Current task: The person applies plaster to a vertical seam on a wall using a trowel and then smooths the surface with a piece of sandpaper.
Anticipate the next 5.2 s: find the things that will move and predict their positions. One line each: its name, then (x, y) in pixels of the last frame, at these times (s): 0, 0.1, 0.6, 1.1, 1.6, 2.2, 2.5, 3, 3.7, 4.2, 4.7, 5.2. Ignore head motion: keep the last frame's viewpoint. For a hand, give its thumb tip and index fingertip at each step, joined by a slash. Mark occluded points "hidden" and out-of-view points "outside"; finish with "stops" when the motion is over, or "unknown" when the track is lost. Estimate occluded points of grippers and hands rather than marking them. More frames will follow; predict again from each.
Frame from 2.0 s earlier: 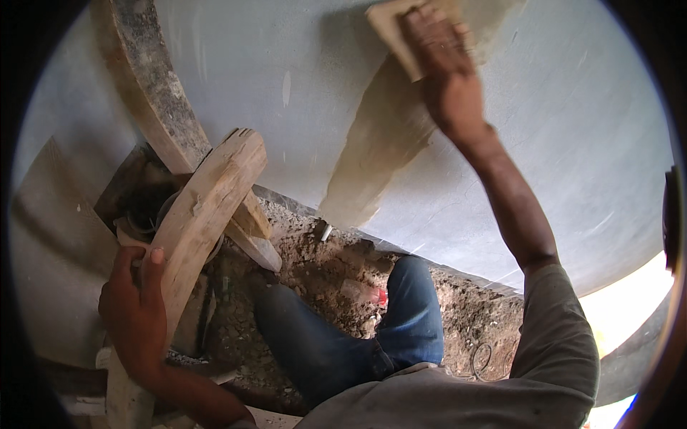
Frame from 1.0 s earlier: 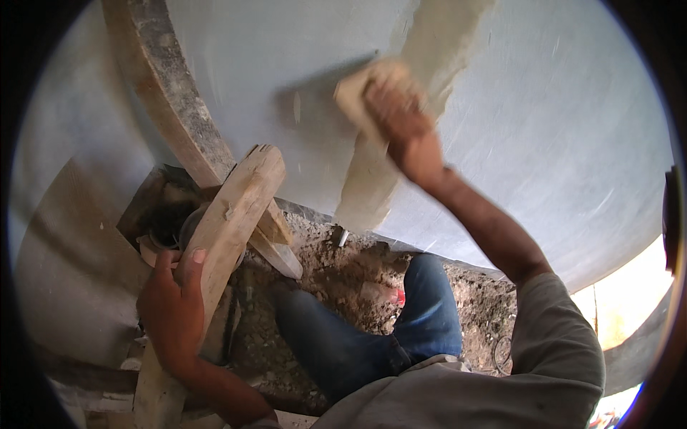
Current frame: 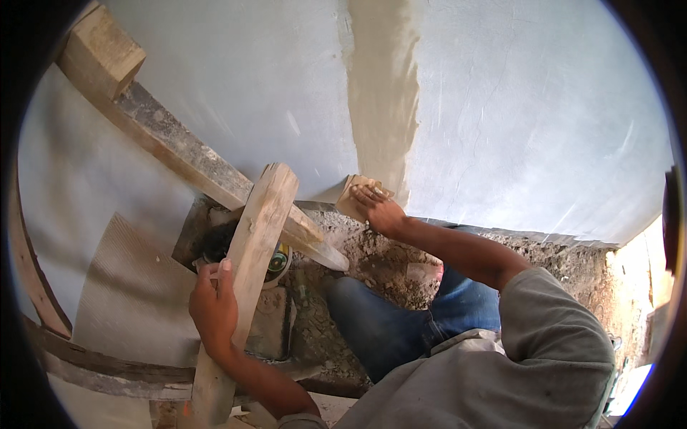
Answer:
folded tan sandpaper pad: (357, 197) (339, 185) (365, 202) (345, 68) (368, 257) (407, 287) (416, 299) (410, 281) (400, 248) (387, 263) (408, 227) (367, 266)
left hand: (226, 263)/(220, 271) (222, 264)/(216, 271) (230, 268)/(219, 272) (229, 268)/(216, 272) (218, 276)/(207, 279) (395, 214)/(363, 206) (431, 183)/(376, 180) (424, 177)/(377, 175) (374, 256)/(379, 254) (356, 262)/(368, 264) (344, 288)/(353, 290) (363, 269)/(353, 264)
right hand: (367, 214)/(345, 194) (356, 203)/(327, 185) (378, 224)/(357, 202) (357, 76)/(325, 52) (388, 260)/(370, 258) (417, 295)/(404, 288) (410, 294)/(401, 289) (406, 268)/(404, 264) (422, 234)/(414, 236) (407, 242)/(402, 255) (437, 216)/(424, 223) (440, 224)/(439, 220)

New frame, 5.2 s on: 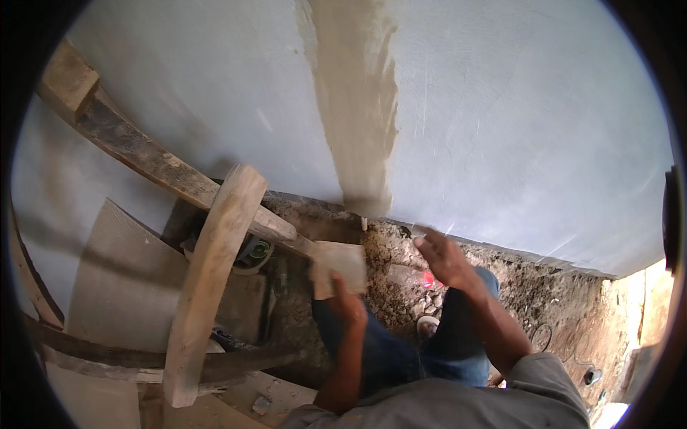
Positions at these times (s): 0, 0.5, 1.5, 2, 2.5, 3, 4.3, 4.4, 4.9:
folded tan sandpaper pad: (338, 269) (398, 127) (406, 153) (398, 195) (390, 101) (362, 105) (352, 158) (384, 144) (333, 149)
left hand: (332, 274)/(325, 264) (421, 138)/(388, 113) (422, 153)/(399, 146) (412, 188)/(396, 179) (410, 105)/(388, 85) (382, 109)/(355, 91) (371, 144)/(341, 143) (413, 148)/(381, 136) (358, 144)/(326, 141)
right hand: (417, 240)/(420, 231) (441, 280)/(436, 272) (470, 251)/(464, 248) (474, 251)/(470, 243) (477, 250)/(473, 245) (482, 254)/(478, 247) (482, 267)/(479, 254) (479, 268)/(475, 256) (466, 270)/(464, 255)

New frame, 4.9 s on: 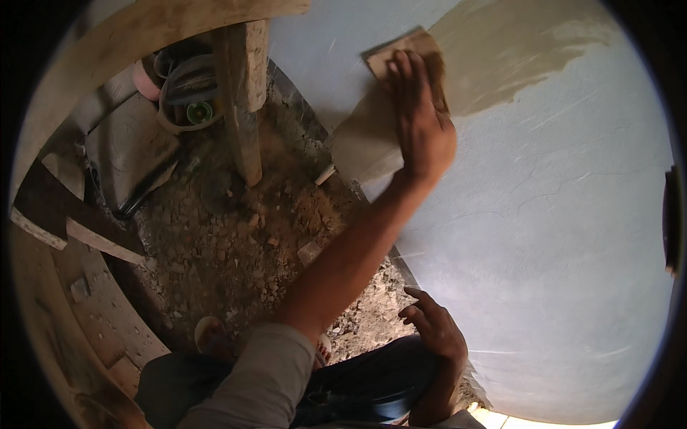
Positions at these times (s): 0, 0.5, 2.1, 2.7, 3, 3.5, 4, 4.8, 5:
folded tan sandpaper pad: (408, 69) (415, 44) (415, 134) (460, 55) (446, 36) (471, 43) (419, 119) (460, 78) (538, 70)
left hand: (435, 90)/(412, 54) (441, 87)/(427, 42) (459, 148)/(447, 111) (482, 93)/(462, 52) (485, 79)/(466, 44) (487, 105)/(496, 71) (457, 149)/(452, 108) (492, 110)/(480, 70) (545, 113)/(549, 69)
right hand: (408, 309)/(409, 291) (412, 313)/(414, 295) (422, 311)/(420, 297) (420, 315)/(419, 297) (417, 317)/(417, 299) stops

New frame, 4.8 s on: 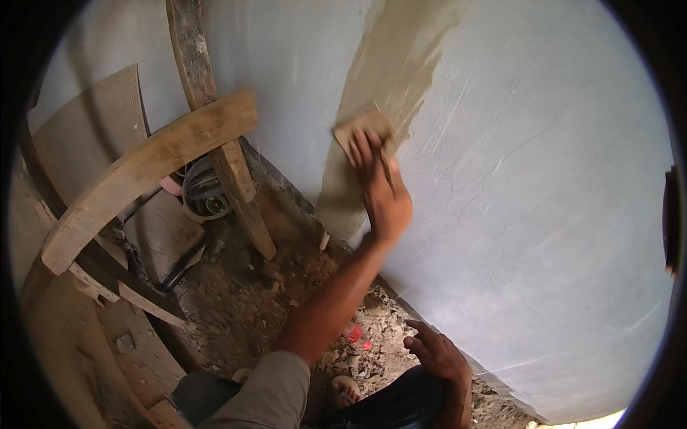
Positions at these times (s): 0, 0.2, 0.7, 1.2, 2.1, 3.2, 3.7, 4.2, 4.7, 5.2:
folded tan sandpaper pad: (365, 135) (418, 92) (419, 128) (363, 92) (373, 154) (386, 115) (409, 196) (361, 220) (339, 197) (314, 187)
left hand: (398, 147)/(382, 119) (441, 125)/(430, 83) (433, 161)/(417, 124) (406, 120)/(373, 98) (404, 164)/(392, 135) (407, 127)/(390, 96) (432, 204)/(419, 171) (383, 217)/(358, 201) (366, 197)/(350, 176) (344, 185)/(326, 171)
right hand: (409, 339)/(414, 324) (408, 342)/(413, 326) (414, 348)/(419, 331) (417, 348)/(422, 332) (415, 344)/(420, 329) (408, 345)/(414, 328) (412, 350)/(417, 331) (417, 351)/(421, 334) stops

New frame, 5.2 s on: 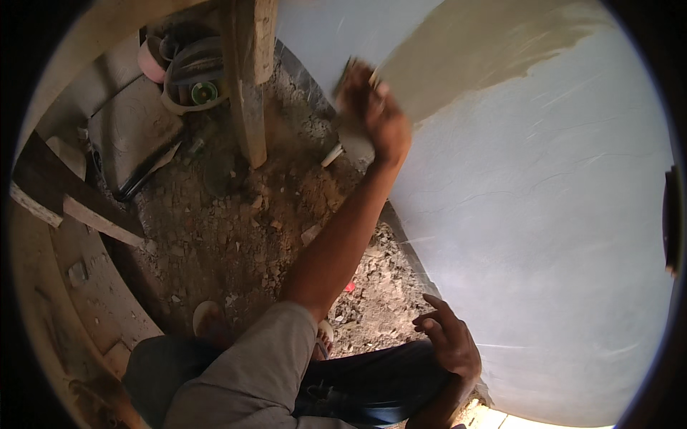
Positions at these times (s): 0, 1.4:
folded tan sandpaper pad: (356, 90) (388, 158)
left hand: (397, 99)/(375, 77) (411, 169)/(394, 142)

